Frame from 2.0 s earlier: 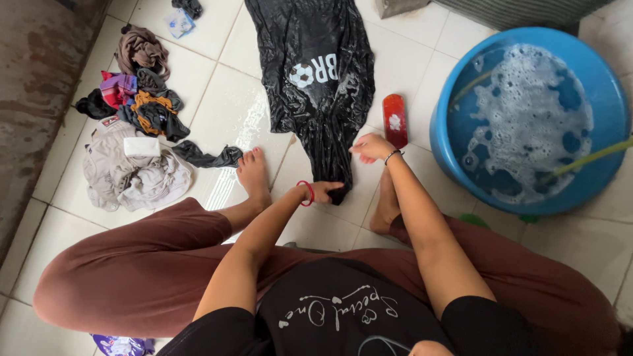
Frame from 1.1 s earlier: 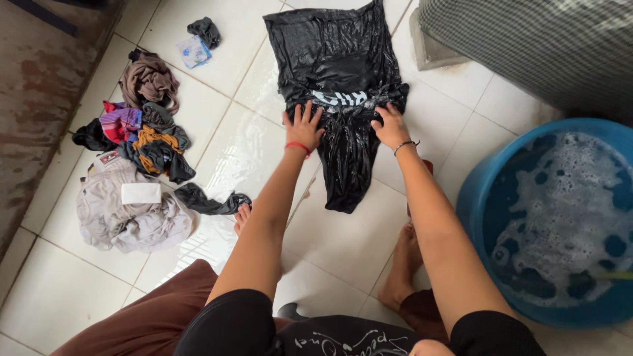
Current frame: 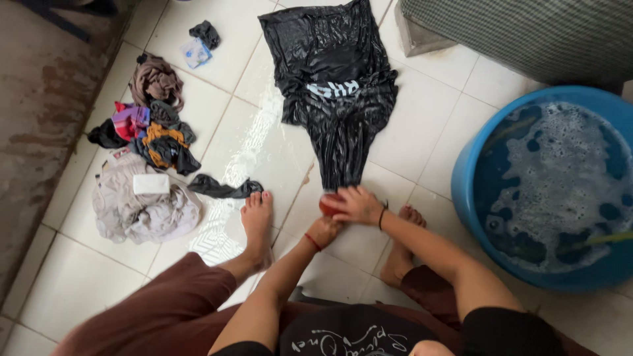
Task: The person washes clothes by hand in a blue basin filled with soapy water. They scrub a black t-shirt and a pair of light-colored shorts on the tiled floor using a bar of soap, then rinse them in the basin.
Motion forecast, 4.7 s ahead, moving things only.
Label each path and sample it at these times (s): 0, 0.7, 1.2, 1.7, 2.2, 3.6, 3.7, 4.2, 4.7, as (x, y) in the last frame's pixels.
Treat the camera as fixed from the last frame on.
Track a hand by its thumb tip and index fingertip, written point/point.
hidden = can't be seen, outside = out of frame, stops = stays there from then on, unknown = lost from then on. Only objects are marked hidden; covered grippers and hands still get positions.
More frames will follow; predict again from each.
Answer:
black t-shirt with white print: (336, 89) (340, 85) (336, 80) (331, 99) (337, 104) (336, 98) (340, 100) (335, 103) (335, 105)
red scrub brush: (336, 206) (333, 159) (330, 137) (356, 166) (352, 187) (388, 103) stops
left hand: (341, 226)/(346, 222) (342, 229)/(347, 222) (344, 225)/(345, 220) (333, 193)/(353, 188) (350, 218)/(352, 216) (347, 214)/(349, 213) (349, 215)/(350, 213) (351, 218)/(349, 215) (354, 206)/(355, 199)
right hand: (335, 215)/(325, 192) (331, 165)/(323, 146) (328, 155)/(321, 139) (351, 174)/(356, 145) (348, 194)/(342, 174) (390, 136)/(399, 132) (383, 140)/(393, 137) (386, 144)/(399, 135) (400, 145)/(410, 137)

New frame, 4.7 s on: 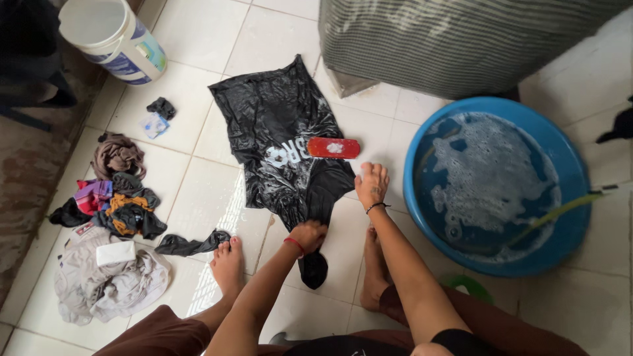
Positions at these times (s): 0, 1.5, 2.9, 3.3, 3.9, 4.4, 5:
black t-shirt with white print: (289, 153) (291, 160) (291, 151) (294, 161) (299, 170) (291, 159) (298, 170)
red scrub brush: (333, 148) (301, 124) (269, 172) (284, 202) (313, 198) (267, 203) (303, 192)
left hand: (324, 243)/(324, 236) (317, 261)/(323, 237) (268, 202)/(264, 198) (260, 198)/(254, 199) (297, 230)/(296, 221) (308, 233)/(306, 225) (323, 229)/(321, 216)
right hand: (353, 178)/(360, 170) (303, 143)/(295, 125) (268, 181)/(266, 154) (296, 219)/(286, 189) (317, 215)/(310, 188) (263, 213)/(256, 190) (298, 200)/(298, 175)

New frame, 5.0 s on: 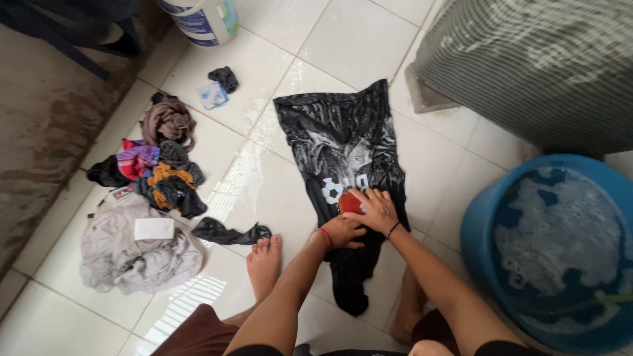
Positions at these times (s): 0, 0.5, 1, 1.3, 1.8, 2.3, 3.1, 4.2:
black t-shirt with white print: (348, 176) (354, 187) (355, 180) (356, 187) (354, 182) (352, 189) (351, 187) (348, 185)
red scrub brush: (353, 204) (357, 222) (363, 218) (398, 122) (394, 158) (394, 160) (429, 115) (331, 114)
left hand: (361, 244)/(361, 230) (365, 256)/(358, 253) (369, 257)/(361, 254) (369, 262)/(361, 258) (368, 210)/(376, 194) (387, 237)/(396, 221) (387, 252)/(374, 251) (339, 241)/(345, 222)
right hand: (345, 211)/(350, 184) (352, 225)/(358, 197) (360, 196)/(372, 173) (386, 128)/(404, 113) (388, 157)/(395, 147) (385, 166)/(399, 150) (401, 116)/(425, 102) (319, 124)/(336, 113)

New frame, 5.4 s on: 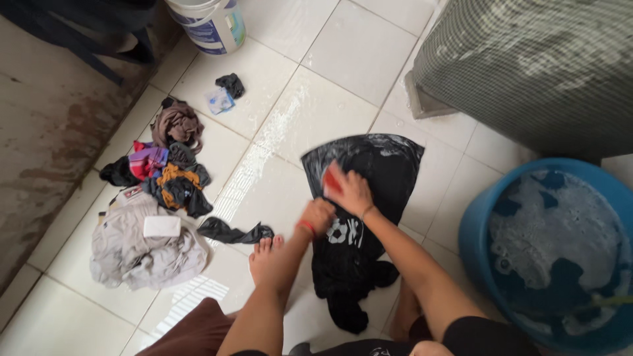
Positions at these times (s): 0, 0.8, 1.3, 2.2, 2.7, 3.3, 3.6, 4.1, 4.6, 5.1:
black t-shirt with white print: (358, 222) (363, 227) (366, 226) (366, 223) (369, 229) (358, 270) (356, 288) (360, 281) (356, 305) (355, 264)
red scrub brush: (334, 181) (413, 142) (414, 149) (356, 149) (257, 161) stops
left hand: (334, 219)/(331, 214) (325, 236)/(329, 223) (327, 234)/(330, 222) (329, 226)/(332, 213) (360, 187)/(344, 161) (366, 229)/(359, 214) (357, 274)/(353, 246) (367, 266)/(358, 230) (354, 323)/(350, 277) (348, 264)/(349, 242)
right hand: (330, 194)/(336, 166) (393, 147)/(402, 131) (397, 152)/(406, 145) (352, 155)/(355, 140) (410, 173)/(412, 160) (366, 216)/(372, 215) (351, 267)/(363, 245) (361, 235)/(365, 236) (356, 318)/(360, 276) (356, 268)/(359, 244)

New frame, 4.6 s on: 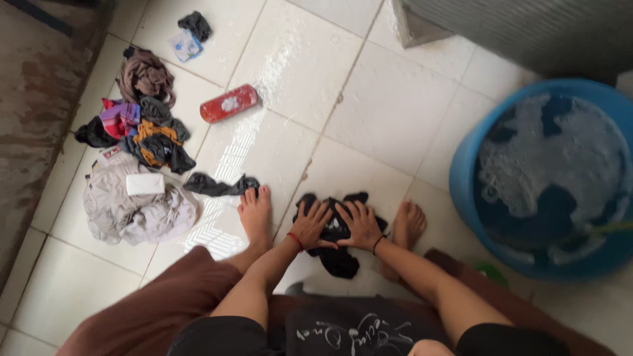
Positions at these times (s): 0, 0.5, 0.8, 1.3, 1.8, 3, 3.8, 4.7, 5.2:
black t-shirt with white print: (336, 232) (336, 196) (336, 122) (327, 148) (325, 154) (330, 176) (331, 173) (359, 169) (381, 97)
left hand: (336, 249)/(331, 208) (331, 197)/(331, 176) (325, 129)/(332, 106) (318, 204)/(317, 183) (317, 122)/(292, 101) (329, 172)/(326, 169) (324, 153)/(323, 138) (323, 140)/(324, 132) (347, 6)/outside
right hand: (338, 244)/(339, 205) (337, 199)/(340, 177) (350, 144)/(349, 105) (350, 189)/(333, 175) (351, 117)/(374, 104) (332, 169)/(334, 164) (345, 172)/(351, 147) (390, 163)/(392, 145) (462, 88)/(484, 68)

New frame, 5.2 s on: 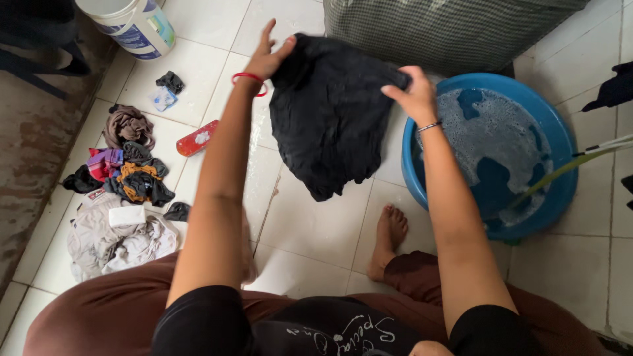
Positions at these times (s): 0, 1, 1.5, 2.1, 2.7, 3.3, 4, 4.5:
black t-shirt with white print: (331, 114) (333, 136) (338, 139) (334, 133) (347, 136) (348, 144) (365, 164) (361, 166)
left hand: (292, 52)/(274, 32) (318, 191)/(318, 164) (372, 203)/(372, 181) (357, 198)/(357, 169) (335, 173)/(337, 151) (359, 166)/(360, 148) (383, 186)/(382, 169) (355, 186)/(357, 161)
right hand: (388, 96)/(401, 81) (458, 117)/(464, 114) (425, 119)/(414, 115) (455, 130)/(437, 127) (488, 128)/(504, 139) (448, 104)/(441, 102) (444, 105)/(434, 99) (452, 139)/(440, 138)

